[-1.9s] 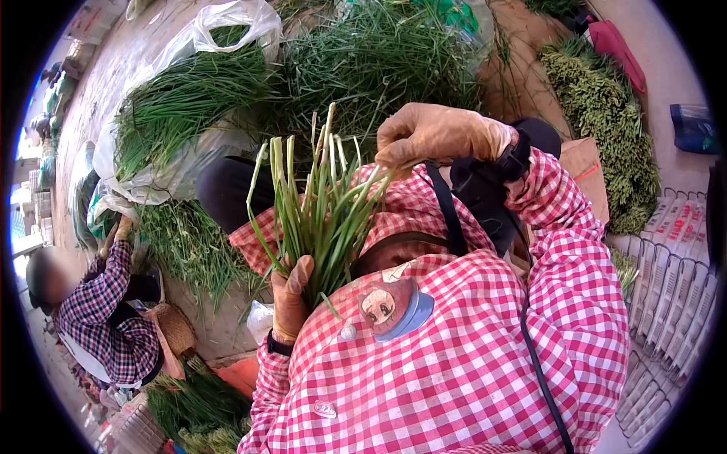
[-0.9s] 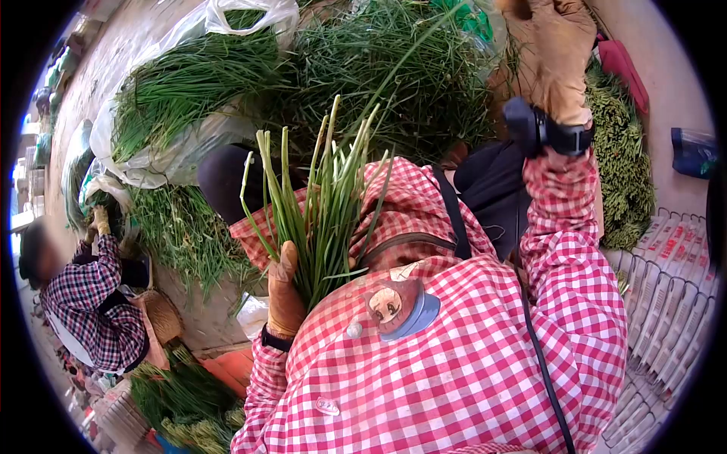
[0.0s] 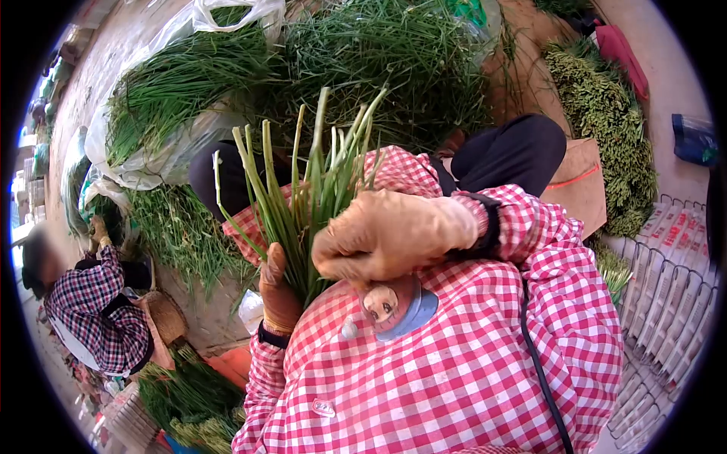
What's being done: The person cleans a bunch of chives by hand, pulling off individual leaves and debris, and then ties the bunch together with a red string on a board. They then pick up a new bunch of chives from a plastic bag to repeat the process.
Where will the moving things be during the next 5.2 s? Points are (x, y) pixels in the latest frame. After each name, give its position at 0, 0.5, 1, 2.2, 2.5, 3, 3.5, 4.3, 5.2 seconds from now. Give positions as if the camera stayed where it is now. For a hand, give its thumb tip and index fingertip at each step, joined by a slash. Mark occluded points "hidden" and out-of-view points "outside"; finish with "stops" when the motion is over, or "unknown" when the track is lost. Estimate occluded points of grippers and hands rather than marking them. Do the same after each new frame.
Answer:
bunch of green chives: (304, 204) (311, 212) (309, 223) (378, 92) (468, 61) (482, 121) (442, 157) (470, 120) (366, 130)
left hand: (270, 246)/(296, 220) (272, 249)/(307, 224) (263, 240)/(304, 217) (390, 147)/(362, 96) (432, 250)/(444, 170) (304, 176)/(273, 173) (318, 169)/(323, 185) (159, 167)/(196, 150) (348, 93)/(361, 89)
right hand: (328, 274)/(342, 269) (393, 140)/(379, 109) (326, 201)/(333, 190) (367, 102)/(347, 112) (442, 3)/(423, 26) (459, 97)/(445, 118) (416, 158)/(391, 148) (435, 122)/(428, 121) (382, 140)/(390, 115)

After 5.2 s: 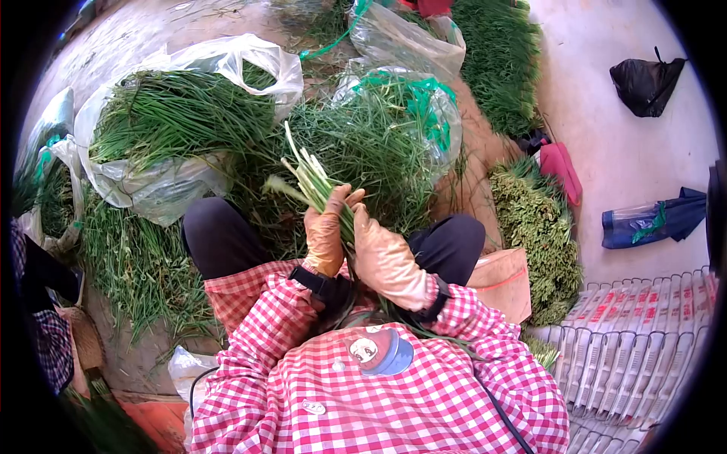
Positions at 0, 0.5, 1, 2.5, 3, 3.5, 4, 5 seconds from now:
bunch of green chives: (343, 221) (369, 220) (402, 234) (341, 205) (251, 121) (317, 136) (351, 133) (326, 110)
left hand: (340, 188)/(345, 186) (361, 157)/(384, 144) (404, 162)/(419, 154) (399, 118)/(403, 119) outside (208, 36)/(235, 44) (281, 27)/(298, 38) (240, 19)/(261, 22)
right hand: (354, 232)/(364, 214) (421, 184)/(424, 159) (361, 85)/(342, 69) (445, 154)/(428, 160) (407, 200)/(407, 186) (448, 189)/(446, 181) (370, 183)/(377, 155) (398, 210)/(404, 177)

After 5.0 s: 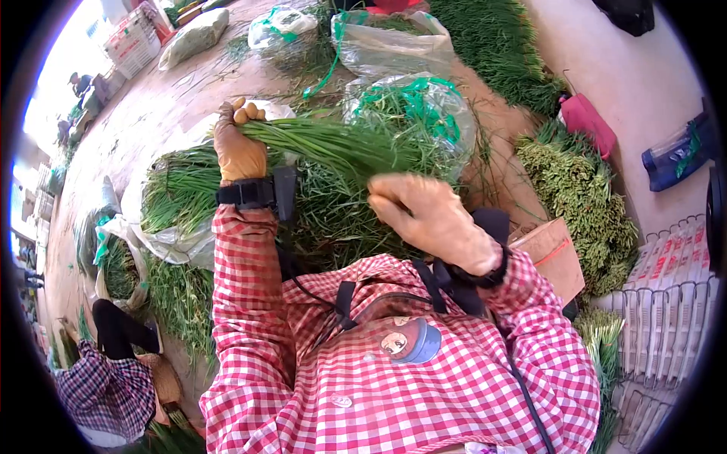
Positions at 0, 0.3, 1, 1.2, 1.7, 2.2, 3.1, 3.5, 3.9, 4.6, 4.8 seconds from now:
bunch of green chives: (324, 145) (335, 143) (315, 147) (369, 125) (391, 160) (370, 174) (544, 277) stops
left hand: (224, 104)/(240, 101) (256, 93)/(275, 95) (406, 161)/(404, 150) (453, 202)/(444, 200) (452, 214)/(447, 209) (323, 64)/(365, 57) (221, 174)/(224, 160) (190, 187)/(187, 170) (154, 272)/(161, 267) (202, 283)/(210, 283) (200, 264)/(210, 264)
right hand: (369, 213)/(374, 184) (340, 158)/(347, 138) (442, 174)/(445, 150) (395, 239)/(389, 209) (414, 255)/(414, 214) (395, 232)/(390, 164) (535, 297)/(561, 275) (594, 266)/(600, 258) (420, 220)/(416, 193) (191, 167)/(201, 128) (180, 188)/(195, 146)

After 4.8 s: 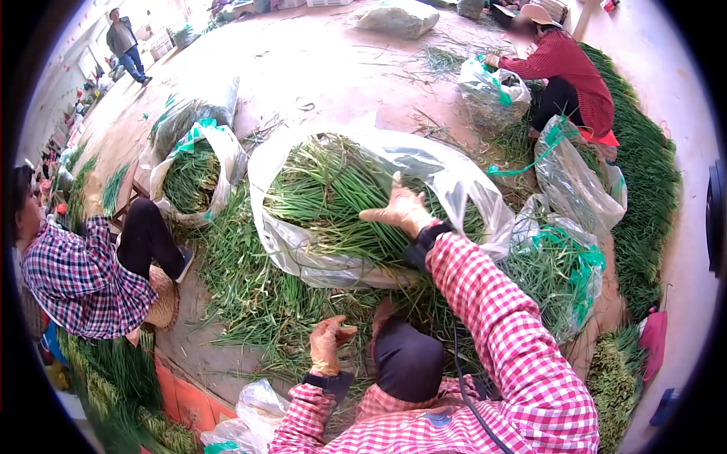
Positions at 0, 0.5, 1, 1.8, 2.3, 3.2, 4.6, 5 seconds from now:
bunch of green chives: (369, 193) (397, 201) (510, 257) (558, 401) (480, 425) (460, 424) (476, 420) (466, 407)
left hand: (335, 318)/(342, 318) (335, 309)/(344, 310) (497, 313)/(481, 265) (498, 439)/(520, 406) outside/(453, 444) outside/(434, 448) (443, 453)/(436, 433) (423, 446)/(420, 430)
right hand: (363, 216)/(402, 174) (402, 205)/(397, 210) (493, 296)/(491, 244) (532, 426)/(524, 404) (512, 360)/(511, 350) (563, 342)/(554, 337) (553, 346)/(575, 322) (548, 387)/(545, 379)

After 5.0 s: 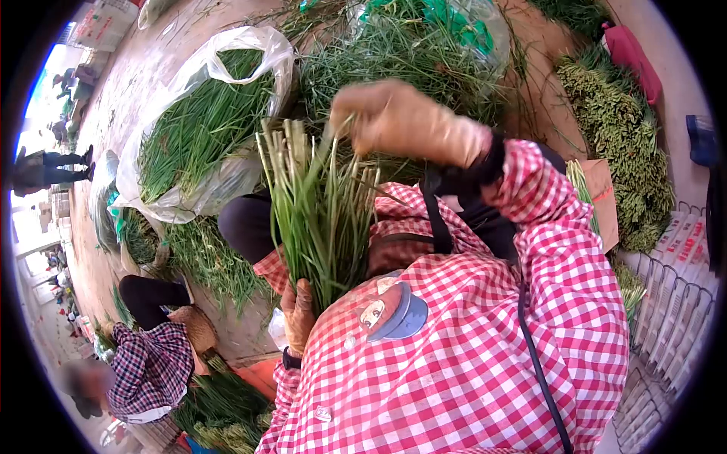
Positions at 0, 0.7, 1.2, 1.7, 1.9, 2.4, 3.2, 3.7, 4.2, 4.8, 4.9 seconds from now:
bunch of green chives: (320, 216) (316, 216) (316, 223) (310, 223) (326, 189) (331, 219) (306, 231) (287, 238) (289, 237) (298, 239) (306, 238)
left hand: (299, 284)/(303, 267) (294, 287)/(301, 273) (297, 290)/(296, 272) (312, 291)/(295, 261) (332, 268)/(310, 226) (283, 270)/(308, 252) (289, 301)/(305, 294) (316, 320)/(310, 321) (309, 323)/(301, 303) (320, 322)/(314, 309) (321, 322)/(316, 307)
right hand: (337, 131)/(330, 126) (368, 138)/(359, 139) (356, 161)/(352, 177) (366, 202)/(363, 181) (351, 157)/(325, 141) (322, 191)/(294, 201) (329, 134)/(337, 129) (393, 116)/(397, 102) (362, 187)/(361, 187) (343, 161)/(354, 133) (358, 87)/(378, 91)

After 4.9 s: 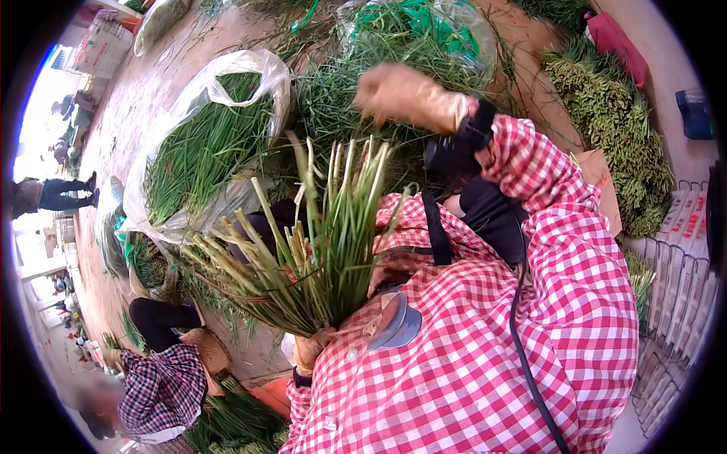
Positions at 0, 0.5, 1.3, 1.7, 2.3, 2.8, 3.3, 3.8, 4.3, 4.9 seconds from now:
bunch of green chives: (312, 252) (310, 258) (311, 257) (316, 256) (318, 256) (311, 264) (320, 254) (324, 264) (319, 245) (316, 241)
left hand: (332, 333)/(326, 319) (293, 305)/(312, 288) (295, 289)/(320, 268) (282, 288)/(301, 267) (285, 294)/(310, 271) (285, 294)/(310, 273) (284, 287)/(308, 259) (281, 298)/(300, 274) (277, 292)/(295, 270) (311, 286)/(318, 273)
right hand: (352, 102)/(370, 105) (341, 183)/(336, 184) (319, 275)/(318, 263) (449, 102)/(435, 93) (483, 160)/(456, 161) (329, 230)/(303, 213) (352, 62)/(347, 63) (312, 251)/(320, 246) (433, 204)/(416, 160) (404, 103)/(402, 66)

